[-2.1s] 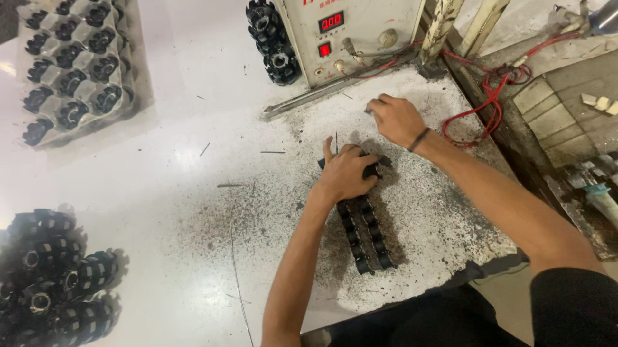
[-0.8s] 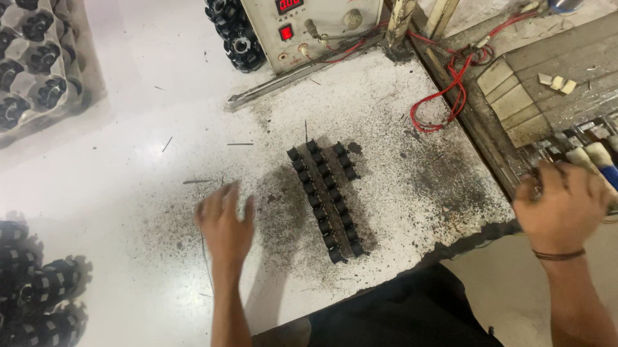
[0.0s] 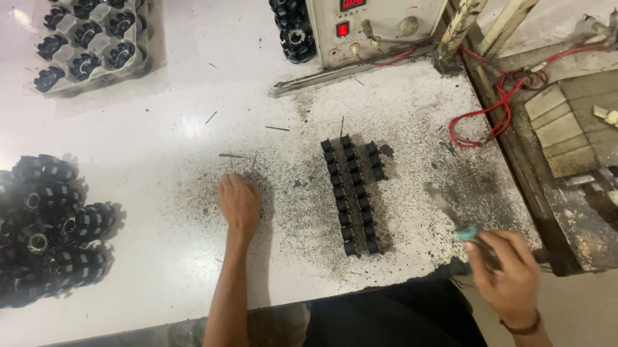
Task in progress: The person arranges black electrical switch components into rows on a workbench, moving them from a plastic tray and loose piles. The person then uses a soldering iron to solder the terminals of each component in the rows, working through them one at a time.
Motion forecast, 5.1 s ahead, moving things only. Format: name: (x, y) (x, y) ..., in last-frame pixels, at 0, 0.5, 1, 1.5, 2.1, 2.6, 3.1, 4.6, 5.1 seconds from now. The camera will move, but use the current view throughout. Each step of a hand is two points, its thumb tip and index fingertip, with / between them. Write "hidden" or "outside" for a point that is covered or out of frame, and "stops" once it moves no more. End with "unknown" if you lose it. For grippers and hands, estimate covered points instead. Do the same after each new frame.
soldering iron with cream handle and teal collar: (473, 241) (412, 220) (445, 209) (461, 199) (454, 195) (441, 190) (455, 183) (441, 159) (422, 151)
thin solder wire: (328, 237) (412, 237) (421, 238) (319, 259) (321, 268) (322, 269) (320, 242) (324, 244) (329, 253)
left hand: (247, 181)/(244, 180) (400, 235)/(404, 236) (411, 218)/(420, 221) (371, 179)/(375, 171) (375, 182)/(378, 177) (377, 186)/(381, 178) (361, 158)/(365, 150) (359, 153)/(367, 144) (368, 161)/(374, 151)
right hand: (470, 248)/(480, 235) (418, 234)/(425, 215) (458, 225)/(448, 193) (454, 203)/(452, 186) (445, 196)/(444, 182) (432, 194)/(431, 177) (446, 184)/(444, 170) (434, 164)/(433, 150) (415, 155)/(413, 141)

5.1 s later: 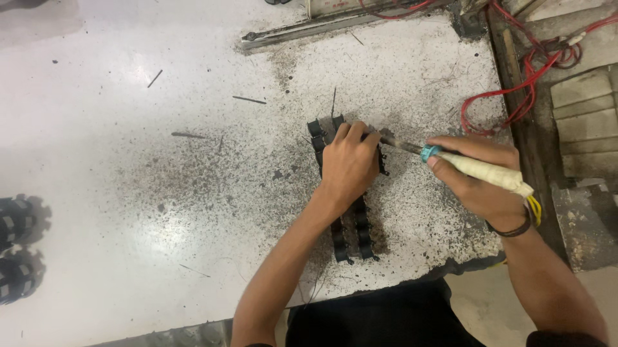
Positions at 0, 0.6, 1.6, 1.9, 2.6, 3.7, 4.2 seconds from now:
soldering iron with cream handle and teal collar: (448, 160) (441, 159) (408, 144) (430, 172) (418, 164) (425, 189) (430, 191)
thin solder wire: (322, 270) (297, 267) (300, 266) (295, 276) (297, 275) (298, 282) (296, 290)
left hand: (365, 148)/(373, 137) (313, 117)/(324, 107) (334, 132)/(338, 126) (320, 154)/(329, 139) (336, 156)/(343, 144) (340, 171)/(347, 159) (329, 169)/(334, 163)
right hand: (431, 157)/(431, 139) (428, 157)/(428, 137) (394, 146)/(393, 126) (416, 166)/(415, 148) (400, 162)/(400, 142) (407, 187)/(409, 167) (411, 192)/(413, 170)

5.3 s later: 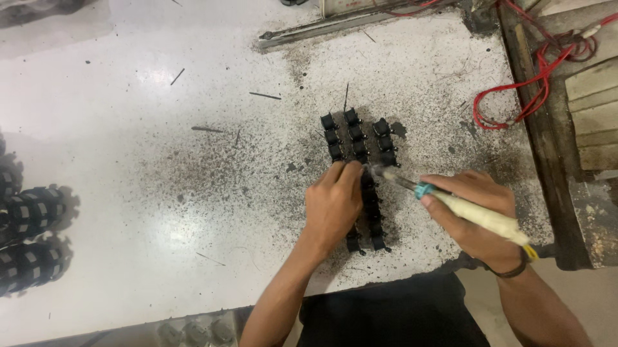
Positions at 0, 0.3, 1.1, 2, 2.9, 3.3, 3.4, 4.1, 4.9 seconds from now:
soldering iron with cream handle and teal collar: (442, 200) (455, 226) (430, 230) (451, 244) (464, 272) (451, 267) (448, 270) (467, 295) (437, 298)
thin solder wire: hidden hidden hidden hidden (373, 221) (373, 227) (373, 228) (374, 238) hidden
left hand: (354, 175)/(357, 169) (350, 194)/(358, 180) (361, 199)/(370, 185) (365, 212)/(371, 200) (351, 229)/(360, 214) (366, 232)/(374, 220) (367, 232)/(375, 221) (360, 248)/(369, 231) (375, 246)/(382, 234)
right hand: (426, 201)/(428, 180) (440, 221)/(440, 202) (416, 224)/(419, 205) (436, 240)/(438, 221) (449, 262)/(449, 243) (434, 259)/(435, 243) (429, 261)/(431, 245) (453, 289)/(454, 268) (425, 291)/(429, 273)

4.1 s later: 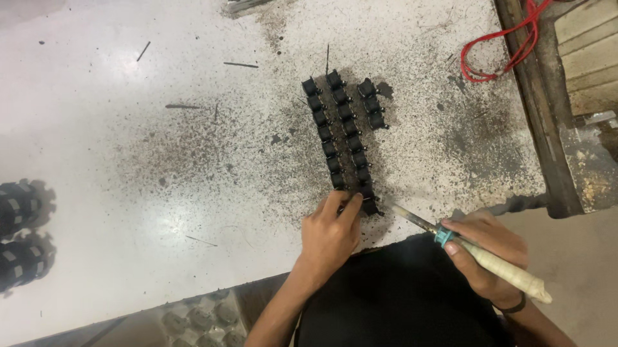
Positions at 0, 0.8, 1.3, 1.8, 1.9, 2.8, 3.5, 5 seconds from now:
soldering iron with cream handle and teal collar: (463, 246) (433, 251) (463, 262) (453, 263) (446, 266) (433, 263) (428, 262) (416, 244)
thin solder wire: (366, 200) hidden hidden (303, 268) (303, 268) (277, 275) (277, 275) hidden
left hand: (353, 211)/(361, 193) (368, 208)/(374, 196) (358, 225)/(366, 209) (367, 231)/(374, 215) (367, 230)/(376, 215) (335, 234)/(340, 222) (340, 231)/(343, 220) (336, 219)/(342, 203)
right hand: (448, 242)/(448, 221) (421, 246)/(423, 227) (449, 258)/(449, 239) (436, 257)/(439, 237) (431, 260)/(433, 241) (419, 262)/(418, 240) (414, 259)/(415, 240) (400, 239)/(402, 221)

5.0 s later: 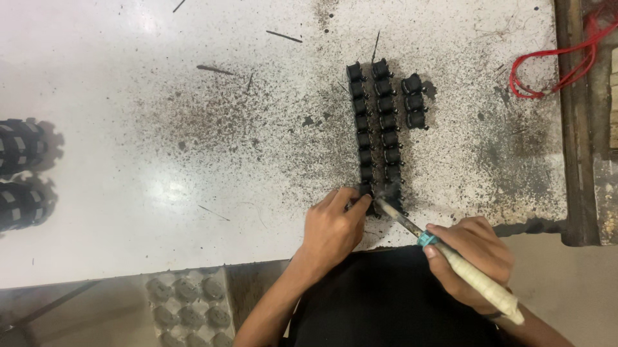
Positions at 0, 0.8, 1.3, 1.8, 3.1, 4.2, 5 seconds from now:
soldering iron with cream handle and teal collar: (442, 251) (463, 238) (447, 230) (417, 240) (438, 212) (450, 190) (423, 193)
left hand: (358, 213)/(368, 199) (360, 220)/(366, 198) (353, 193)/(362, 182) (359, 195)/(367, 181) (356, 174)/(362, 163) (340, 150)/(358, 133) (358, 155)/(364, 146)
right hand: (426, 243)/(431, 225) (449, 232)/(451, 211) (430, 223)/(433, 205) (403, 230)/(412, 214) (422, 205)/(427, 188) (437, 185)/(440, 166) (407, 186)/(414, 167)

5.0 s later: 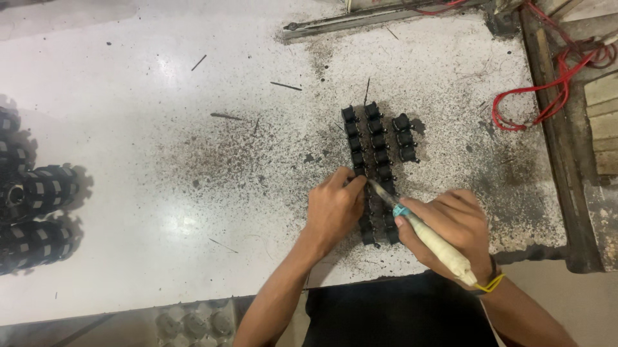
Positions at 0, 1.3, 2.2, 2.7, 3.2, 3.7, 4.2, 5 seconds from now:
soldering iron with cream handle and teal collar: (415, 225) (422, 198) (443, 179) (433, 171) (417, 166) (437, 154) (430, 146) (442, 137)
thin solder wire: (308, 280) hidden (293, 266) (300, 267) (300, 270) (292, 263) (298, 270) (291, 255)
left hand: (357, 189)/(361, 181) (351, 171)/(356, 163) (327, 138)/(339, 125) (351, 155)/(356, 147) (356, 152)/(359, 146) (334, 122)/(342, 111) (348, 137)/(354, 129) (322, 121)/(334, 113)
right hand: (400, 219)/(405, 200) (406, 193)/(409, 178) (429, 174)/(429, 156) (417, 168)/(417, 149) (398, 164)/(401, 149) (425, 150)/(424, 134) (414, 141)/(414, 126) (428, 133)/(426, 117)

